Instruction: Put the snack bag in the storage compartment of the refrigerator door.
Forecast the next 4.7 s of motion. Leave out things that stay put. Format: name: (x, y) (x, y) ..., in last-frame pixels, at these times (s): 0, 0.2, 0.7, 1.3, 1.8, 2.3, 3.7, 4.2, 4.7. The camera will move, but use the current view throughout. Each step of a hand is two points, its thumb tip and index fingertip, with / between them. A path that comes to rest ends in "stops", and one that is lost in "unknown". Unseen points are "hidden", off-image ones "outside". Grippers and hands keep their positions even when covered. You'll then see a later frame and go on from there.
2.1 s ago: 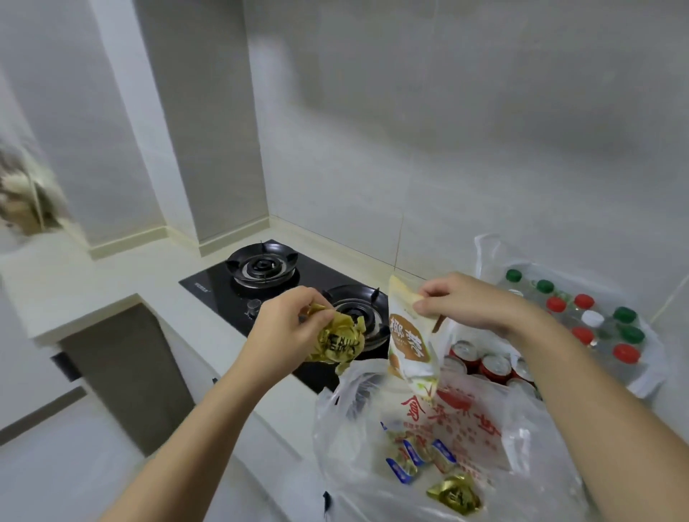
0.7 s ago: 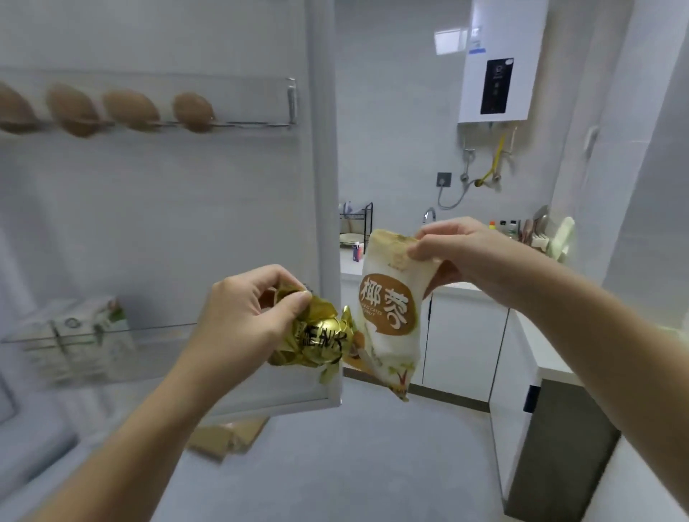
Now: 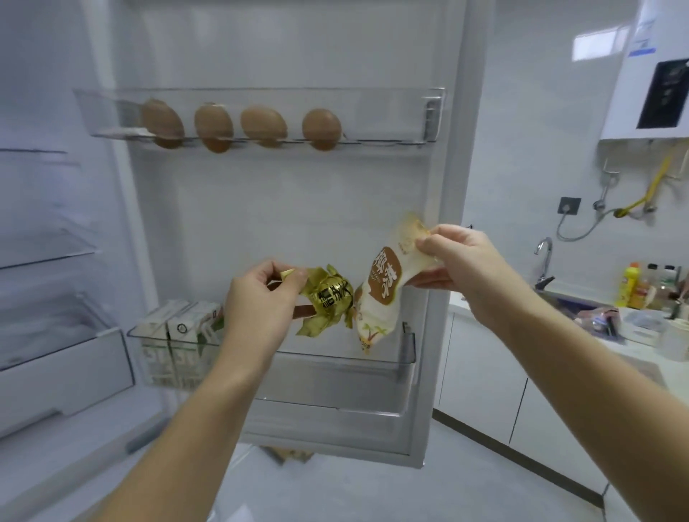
white and brown snack bag: (385, 282) (389, 294) (389, 338) (393, 332) (400, 331) (392, 329) (392, 329) (392, 329) hidden
gold foil snack packet: (328, 297) (338, 305) (354, 319) (360, 356) (363, 364) (354, 358) hidden (358, 363) hidden
left hand: (300, 270)/(305, 281) (312, 282)/(318, 293) (340, 297)/(343, 309) (357, 329)/(361, 334) (368, 334)/(363, 351) (367, 342)/(342, 350) (373, 350)/(359, 302) outside/(527, 474) unknown
right hand: (417, 243)/(405, 250) (418, 258)/(409, 268) (409, 303)/(407, 320) (407, 300)/(412, 320) (418, 310)/(419, 332) (391, 337)/(410, 333) (426, 379)/(450, 340) outside unknown

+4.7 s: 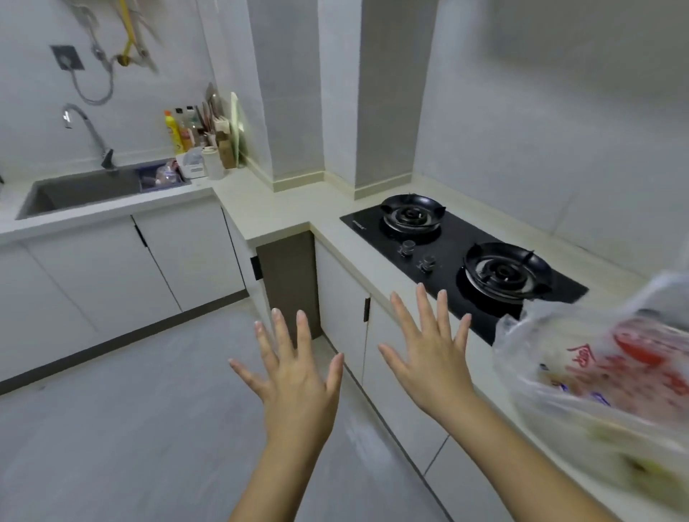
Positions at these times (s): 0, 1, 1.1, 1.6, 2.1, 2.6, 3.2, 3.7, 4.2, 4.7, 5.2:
gold foil snack packet: (648, 477) (648, 477) (648, 477) (648, 477) (626, 463) (622, 464) (630, 414) (608, 346) (513, 265) (389, 253) (205, 312)
gold foil snack packet: hidden hidden hidden hidden hidden (650, 478) (674, 439) (673, 370) (572, 268) (443, 239) (275, 269)
left hand: (338, 353)/(298, 313) (596, 368)/(600, 355) (585, 389)/(595, 373) (568, 397)/(603, 379) (619, 425)/(617, 413) (621, 447)/(630, 429) (627, 400)/(634, 380) (609, 344)/(611, 315) (526, 272)/(512, 251) (415, 255)/(388, 241) (216, 308)/(208, 302)
right hand: (380, 339)/(398, 288) (616, 390)/(655, 354) (616, 410)/(655, 365) (625, 433)/(650, 415) (680, 461)/(670, 462) (649, 491)/(644, 444) (654, 433)/(670, 423) (638, 373)/(658, 354) (567, 266)/(567, 258) (448, 232)/(428, 248) (275, 279)/(257, 280)

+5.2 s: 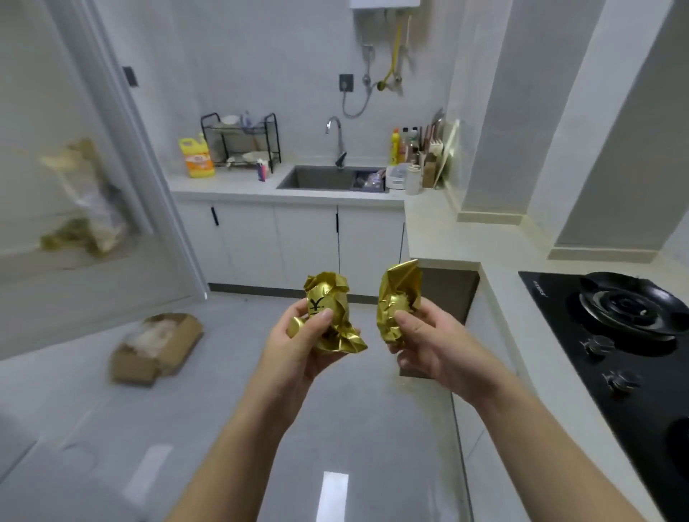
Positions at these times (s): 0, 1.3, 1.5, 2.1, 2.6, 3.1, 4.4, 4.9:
gold foil snack packet: (327, 312) outside outside (35, 247) (53, 246) (44, 249) hidden hidden
gold foil snack packet: (398, 303) outside outside (30, 214) (49, 223) (50, 225) hidden hidden
left hand: (332, 315)/(334, 304) outside outside (39, 237)/(32, 244) (41, 236)/(36, 246) (32, 236)/(33, 252) (13, 171)/outside (302, 245)/(282, 187)
right hand: (390, 313)/(381, 305) outside outside (9, 206)/(36, 204) (36, 195)/(49, 201) (29, 192)/(39, 194) (51, 175)/(46, 106) (339, 237)/(351, 175)

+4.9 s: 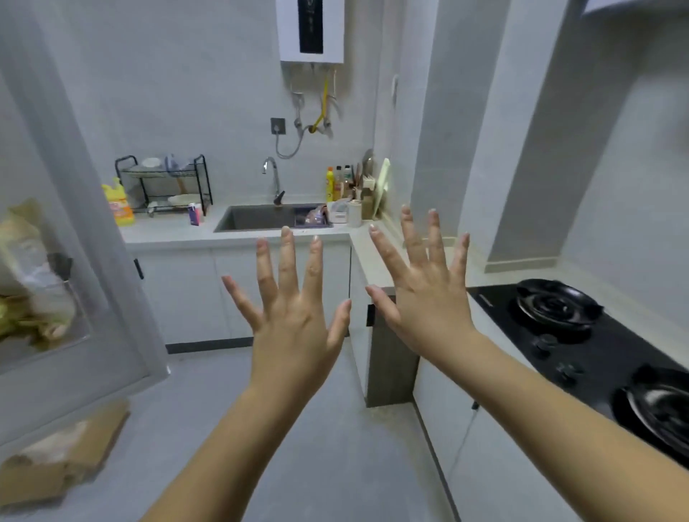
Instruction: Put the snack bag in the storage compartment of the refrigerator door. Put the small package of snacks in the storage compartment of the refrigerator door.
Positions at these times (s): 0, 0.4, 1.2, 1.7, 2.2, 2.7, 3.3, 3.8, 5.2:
small blue and gold packet: hidden hidden hidden outside outside outside outside outside (492, 396)
small blue and gold packet: hidden hidden hidden outside outside outside outside outside (529, 383)
left hand: (346, 298)/(312, 240) (526, 347)/(500, 289) outside outside outside outside outside outside (483, 391)/(484, 397)
right hand: (368, 284)/(377, 223) (565, 337)/(586, 281) outside outside outside outside outside outside (518, 375)/(514, 394)

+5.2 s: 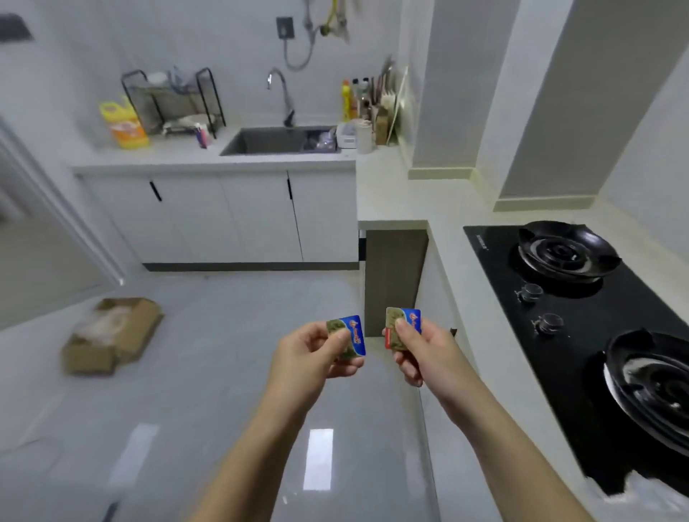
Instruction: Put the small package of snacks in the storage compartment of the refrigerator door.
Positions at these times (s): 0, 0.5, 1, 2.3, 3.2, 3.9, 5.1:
small blue and gold packet: (347, 337) (66, 317) outside outside outside outside hidden
small blue and gold packet: (403, 328) (151, 292) outside outside outside outside hidden
left hand: (344, 331)/(349, 337) (69, 310)/(81, 314) outside outside outside (31, 215)/outside outside/(680, 487)
right hand: (396, 319)/(388, 338) (148, 284)/(146, 304) outside outside outside (77, 204)/(34, 104) outside

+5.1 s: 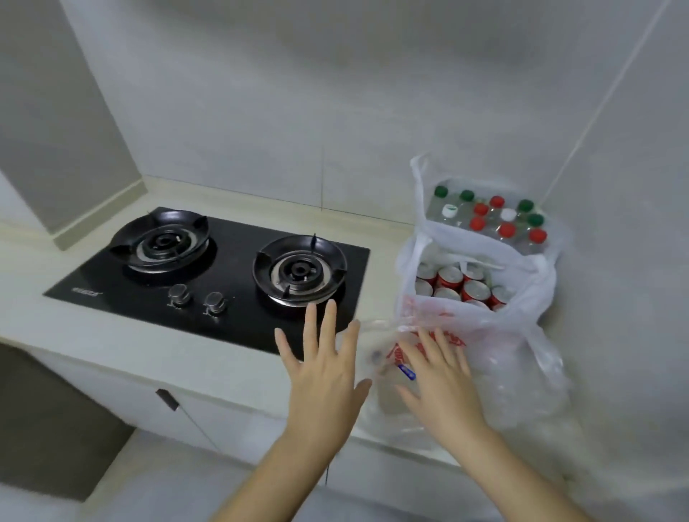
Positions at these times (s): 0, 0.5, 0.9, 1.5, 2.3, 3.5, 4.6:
small blue and gold packet: hidden hidden hidden (383, 368) (382, 374) outside hidden
small blue and gold packet: (404, 368) (404, 368) (409, 374) (410, 383) (407, 370) outside hidden
left hand: (362, 398)/(347, 334) (389, 385)/(392, 369) (377, 375)/(375, 346) (388, 371)/(374, 358) (383, 360)/(379, 361) outside unknown
right hand: (397, 395)/(403, 344) (415, 384)/(402, 353) (421, 373)/(410, 366) (415, 383)/(406, 376) (406, 374)/(407, 368) outside unknown

